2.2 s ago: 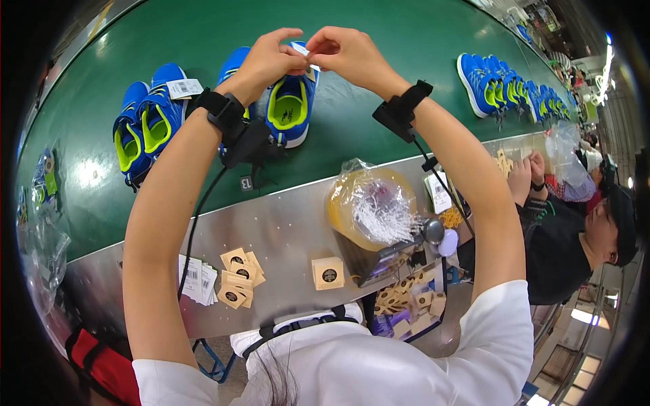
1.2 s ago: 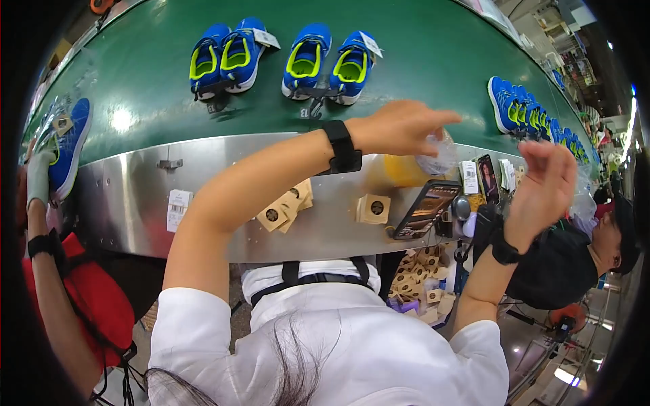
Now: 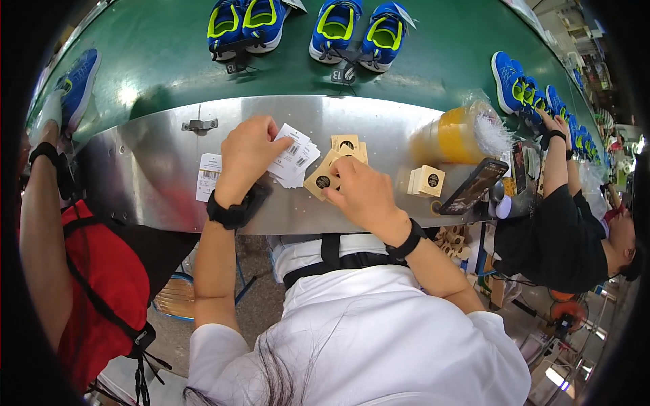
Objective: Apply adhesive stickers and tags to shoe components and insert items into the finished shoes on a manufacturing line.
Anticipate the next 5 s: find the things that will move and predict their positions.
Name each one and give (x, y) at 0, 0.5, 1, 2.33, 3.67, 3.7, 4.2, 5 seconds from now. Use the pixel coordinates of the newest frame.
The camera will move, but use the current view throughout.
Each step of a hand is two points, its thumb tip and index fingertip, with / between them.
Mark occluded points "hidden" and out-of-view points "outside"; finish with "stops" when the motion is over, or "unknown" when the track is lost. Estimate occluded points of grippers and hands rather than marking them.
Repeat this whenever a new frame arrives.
pair of blue and lime sneakers: (513, 83) (513, 83) (513, 83) (513, 83) (452, 48) (441, 43) (417, 41) (394, 46)
bunch of barcode and brown hang tags: (291, 147) (325, 180) (340, 160) (344, 146) hidden hidden hidden (434, 54)
left hand: (286, 140)/(268, 140) (321, 168)/(319, 163) (335, 147)/(329, 129) (346, 179)/(355, 175) (396, 87)/(399, 80) (405, 79)/(407, 73) (437, 26)/(437, 24) (413, 32)/(412, 31)
right hand: (327, 187)/(340, 174) (349, 182)/(351, 175) (394, 157)/(385, 134) (379, 172)/(374, 160) (463, 58)/(472, 67) (449, 49)/(458, 60) (480, 53)/(474, 49) (432, 35)/(431, 35)

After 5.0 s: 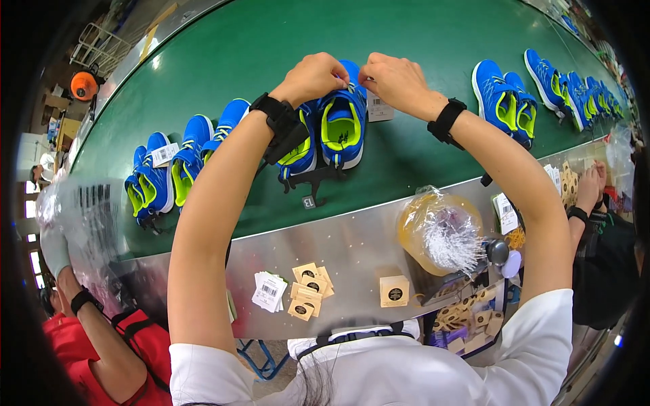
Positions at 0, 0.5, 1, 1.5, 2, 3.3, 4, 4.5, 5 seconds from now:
pair of blue and lime sneakers: (325, 124) (316, 129) (210, 176) stops
bunch of barcode and brown hang tags: (379, 106) (371, 102) (345, 88) (335, 98) (323, 99) (270, 109) (261, 119) (250, 128) (250, 128)
left hand: (344, 88)/(344, 84) (345, 83)/(344, 78) (325, 66)/(331, 68) (316, 70)/(323, 70) (312, 76)/(318, 74) (265, 100)/(264, 70) (254, 106)/(254, 82) (239, 101)/(229, 71) (409, 266)/(461, 223)
right hand: (366, 81)/(367, 80) (356, 69)/(356, 60) (364, 57)/(352, 61) (338, 70)/(333, 66) (326, 71)/(323, 67) (275, 81)/(276, 75) (258, 93)/(261, 78) (309, 62)/(298, 50) (480, 275)/(482, 268)

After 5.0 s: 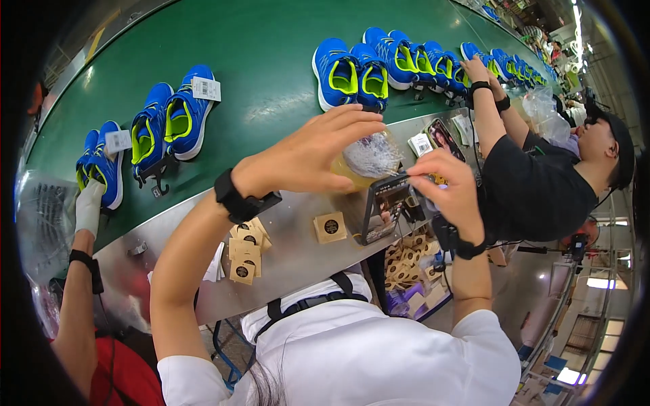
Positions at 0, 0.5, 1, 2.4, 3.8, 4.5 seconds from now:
pair of blue and lime sneakers: (350, 76) (350, 76) (350, 76) (350, 76) (350, 76) (266, 76)
bunch of barcode and brown hang tags: hidden hidden (209, 250) (244, 262) (238, 231) (315, 71)
left hand: (347, 177)/(383, 126) (376, 164)/(391, 138) (200, 222)/(194, 212) (234, 266)/(235, 261) (271, 253)/(263, 254) (287, 113)/(282, 100)
right hand: (415, 180)/(414, 171) (511, 173)/(514, 169) (277, 276)/(276, 264) (263, 254)/(271, 255) (284, 232)/(280, 222) (475, 97)/(470, 79)

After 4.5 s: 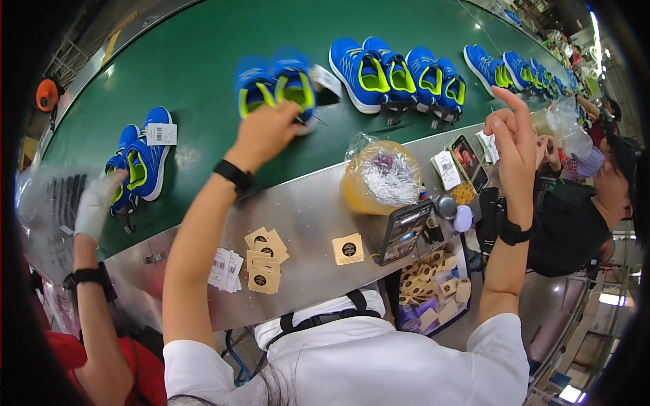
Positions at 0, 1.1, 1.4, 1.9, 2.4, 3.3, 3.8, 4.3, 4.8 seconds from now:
pair of blue and lime sneakers: (274, 89) (181, 116) stops
pair of blue and lime sneakers: (373, 75) (302, 93) (298, 103) (289, 104) (285, 106) (246, 116) stops
bunch of barcode and brown hang tags: (325, 83) hidden hidden hidden (316, 77) (294, 81) (286, 86) (278, 98) (278, 98)
left hand: (298, 127)/(292, 114) (322, 58)/(318, 58) (316, 73)/(317, 73) (309, 69)/(309, 69) (298, 65)/(294, 57) (291, 60)/(283, 50) (283, 68)/(282, 56) (304, 110)/(321, 75) (393, 194)/(410, 157)
right hand: (496, 115)/(490, 94) (369, 85)/(365, 85) (334, 67)/(333, 64) (328, 72)/(327, 71) (314, 55)/(311, 55) (298, 54)/(294, 49) (285, 61)/(286, 53) (379, 71)/(375, 63) (415, 169)/(413, 165)

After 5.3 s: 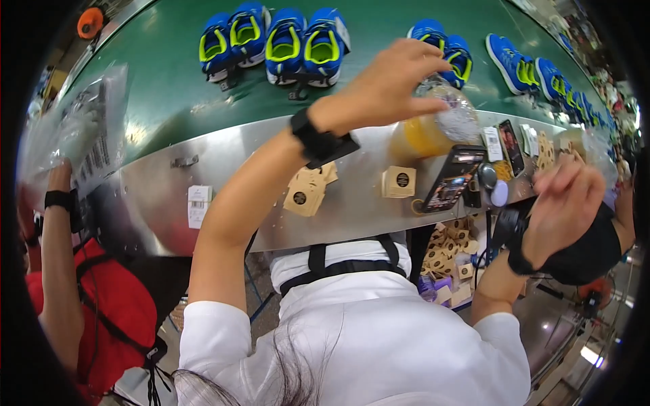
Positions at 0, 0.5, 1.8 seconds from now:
bunch of barcode and brown hang tags: hidden (263, 172) (299, 187)
left hand: (441, 106)/(451, 69) (262, 168)/(243, 166) (286, 180)/(286, 161)
right hand: (587, 178)/(577, 166) (309, 204)/(314, 188) (321, 187)/(318, 170)

